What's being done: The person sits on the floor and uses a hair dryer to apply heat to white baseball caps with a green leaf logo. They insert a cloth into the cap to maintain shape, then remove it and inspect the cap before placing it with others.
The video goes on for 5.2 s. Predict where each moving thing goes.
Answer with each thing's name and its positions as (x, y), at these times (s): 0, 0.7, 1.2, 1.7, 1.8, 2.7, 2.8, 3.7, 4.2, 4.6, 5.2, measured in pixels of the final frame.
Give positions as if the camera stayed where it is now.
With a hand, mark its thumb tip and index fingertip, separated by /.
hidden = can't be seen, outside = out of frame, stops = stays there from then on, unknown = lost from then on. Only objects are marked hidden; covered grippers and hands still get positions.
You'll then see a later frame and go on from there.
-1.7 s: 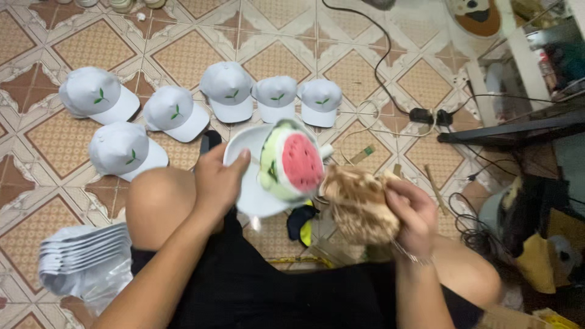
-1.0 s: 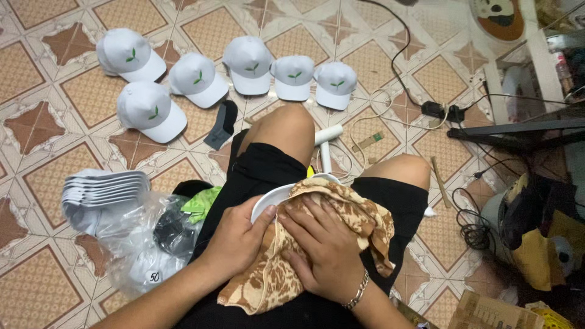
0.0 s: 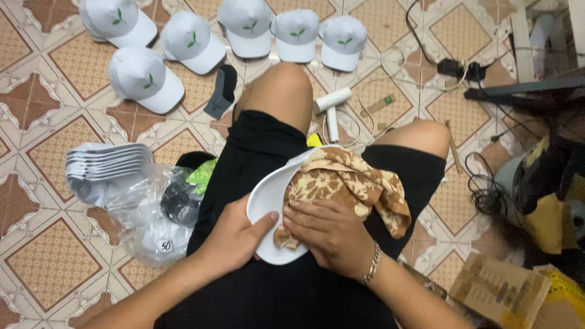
white baseball cap with green leaf logo: (288, 206) (298, 213) (295, 231) (288, 212) (288, 217) (294, 210) (292, 209) (293, 203) (294, 209) (292, 200) (290, 190)
watermelon plush toy: hidden hidden hidden hidden hidden (345, 169) (344, 167) (343, 170) (345, 173) (352, 203) (352, 201)
brown and beige floral cloth: (340, 192) (330, 203) (353, 192) (343, 181) (345, 187) (333, 194) (329, 194) (323, 196) (328, 204) (315, 210) (311, 203)
left hand: (277, 212)/(281, 199) (276, 206)/(282, 174) (282, 203)/(281, 200) (279, 205)/(280, 186) (277, 206)/(278, 187) (279, 204)/(280, 177) (278, 205)/(279, 180) (286, 240)/(284, 225) (276, 245)/(280, 230) (268, 207)/(263, 193) (278, 224)/(275, 240)
right hand: (301, 237)/(287, 223) (319, 213)/(329, 179) (294, 211)/(309, 189) (294, 232)/(289, 221) (287, 221)/(286, 213) (298, 252)/(302, 231) (302, 237)/(299, 218) (321, 252)/(300, 232) (335, 248)/(340, 231) (323, 255)/(324, 231) (304, 249)/(303, 243)

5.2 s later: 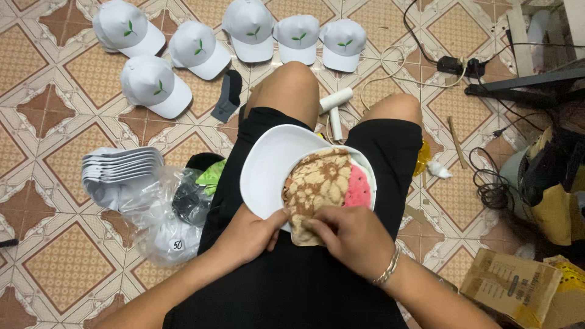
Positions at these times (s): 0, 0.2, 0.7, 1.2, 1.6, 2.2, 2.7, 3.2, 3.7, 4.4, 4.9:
white baseball cap with green leaf logo: (297, 178) (300, 181) (295, 184) (271, 104) (271, 76) (265, 70) (305, 147) (311, 162) (311, 156) (296, 160) (296, 166)
watermelon plush toy: (357, 187) (356, 187) (346, 189) (334, 134) (308, 87) (290, 101) (342, 181) hidden hidden hidden hidden
brown and beige floral cloth: (317, 190) (316, 188) (307, 186) (295, 116) (285, 79) (277, 82) (316, 160) hidden hidden hidden hidden
yellow and navy cloth: (323, 137) (323, 137) (323, 137) (322, 164) (322, 173) (320, 159) (463, 143) (336, 189) (324, 191) (324, 180) (319, 191)
left hand: (286, 211)/(283, 227) (283, 216)/(282, 231) (281, 218)/(274, 236) (249, 139)/(253, 144) (271, 91)/(273, 98) (261, 77)/(261, 88) (286, 156)/(290, 167) (297, 177)/(291, 162) (297, 158)/(300, 144) (276, 166)/(279, 166) (281, 177)/(284, 164)
right hand: (311, 234)/(310, 228) (303, 229)/(313, 225) (311, 240)/(309, 231) (392, 121)/(397, 120) (329, 168)/(332, 168) (328, 153)/(330, 147) (485, 124)/(478, 118) (326, 198)/(328, 167) (296, 201)/(300, 168) (292, 215)/(287, 186) (301, 206)/(308, 175)

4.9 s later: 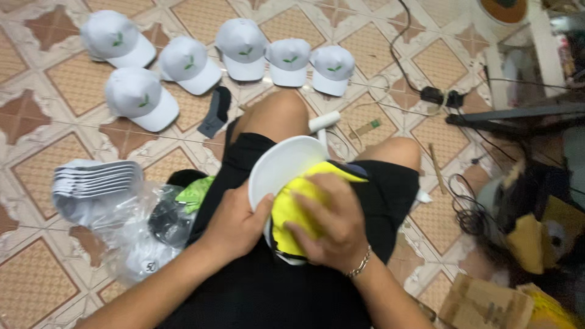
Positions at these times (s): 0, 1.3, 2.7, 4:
white baseball cap with green leaf logo: (288, 183) (280, 223) (350, 270) (369, 98)
yellow and navy cloth: (309, 208) (311, 229) hidden hidden
left hand: (273, 193)/(276, 180) (298, 180)/(292, 177) (278, 241)/(294, 219) (262, 98)/(336, 102)
right hand: (292, 223)/(300, 193) (324, 203)/(328, 183) (357, 251)/(361, 226) (411, 109)/(439, 92)

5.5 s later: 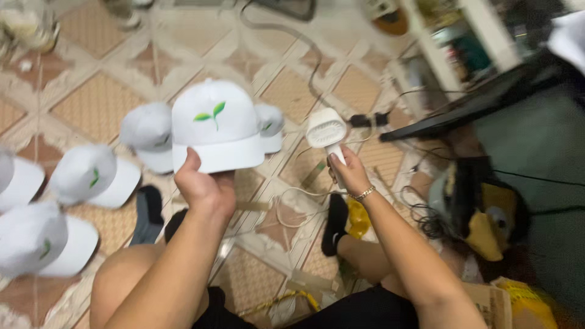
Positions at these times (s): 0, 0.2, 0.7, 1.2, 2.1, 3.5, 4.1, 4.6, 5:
white baseball cap with green leaf logo: (218, 126) (241, 133) (268, 137) (274, 132) (272, 124) (274, 134) (268, 130) (260, 124) (263, 125)
white hair dryer-style steamer: (327, 133) (403, 108) (547, 108) (462, 115) (387, 139) (358, 143) (339, 152) (343, 145) (341, 146)
left hand: (187, 147)/(197, 131) (213, 150)/(218, 131) (242, 159)/(245, 142) (261, 164)/(252, 143) (241, 154)/(253, 140) (256, 170)/(258, 149) (248, 167)/(251, 147) (242, 164)/(244, 143) (244, 164)/(246, 143)
right hand: (331, 155)/(329, 151) (394, 144)/(389, 128) (475, 148)/(465, 126) (436, 155)/(424, 136) (353, 188)/(358, 173) (335, 196)/(338, 183) (327, 203)/(332, 188) (325, 197)/(329, 186) (323, 197)/(327, 184)

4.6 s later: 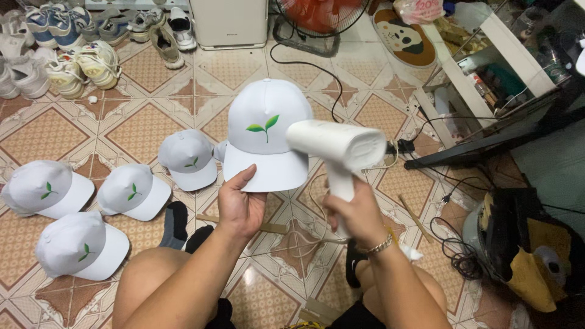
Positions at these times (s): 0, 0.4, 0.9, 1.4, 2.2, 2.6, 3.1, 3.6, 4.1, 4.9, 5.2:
white baseball cap with green leaf logo: (268, 135) (271, 137) (278, 146) (277, 150) (284, 155) (278, 149) (268, 135) (265, 135) (270, 139) stops
white hair dryer-style steamer: (336, 151) (334, 151) (355, 141) (350, 148) (368, 142) (363, 145) (340, 156) (324, 161) (347, 142) (341, 140) (339, 148)
left hand: (250, 168)/(254, 152) (252, 169)/(256, 153) (263, 175)/(262, 155) (255, 170)/(260, 153) (258, 174)/(263, 156) (257, 173)/(259, 154) (252, 169)/(251, 149) (250, 168)/(250, 148) (259, 174)/(256, 154) (264, 176)/(260, 160) (264, 175)/(259, 160)
right hand: (321, 200)/(327, 191) (319, 199)/(325, 189) (334, 188)/(338, 182) (344, 200)/(346, 186) (359, 194)/(361, 180) (350, 193)/(355, 181) (325, 206)/(331, 192) (316, 209)/(322, 194) (328, 191)/(333, 181) (328, 190)/(330, 180) (329, 195)/(331, 183)

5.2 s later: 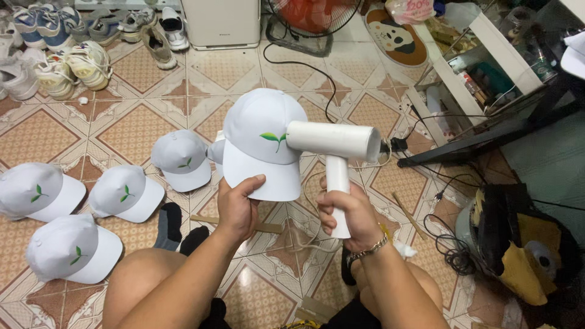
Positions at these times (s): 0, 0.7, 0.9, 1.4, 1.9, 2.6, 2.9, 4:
white hair dryer-style steamer: (334, 147) (339, 141) (333, 138) (338, 131) (335, 141) (342, 129) (323, 151) (320, 152)
left hand: (260, 177)/(255, 161) (260, 178)/(254, 164) (258, 178)/(250, 165) (259, 179)/(254, 163) (257, 177)/(252, 162) (256, 180)/(252, 162) (255, 179)/(250, 160) (248, 174)/(242, 152)
right hand: (325, 194)/(327, 183) (325, 191)/(326, 182) (325, 188)/(326, 179) (326, 181)/(327, 171) (323, 190)/(325, 180) (327, 180)/(329, 171) (317, 203)/(321, 193) (308, 205)/(313, 194)

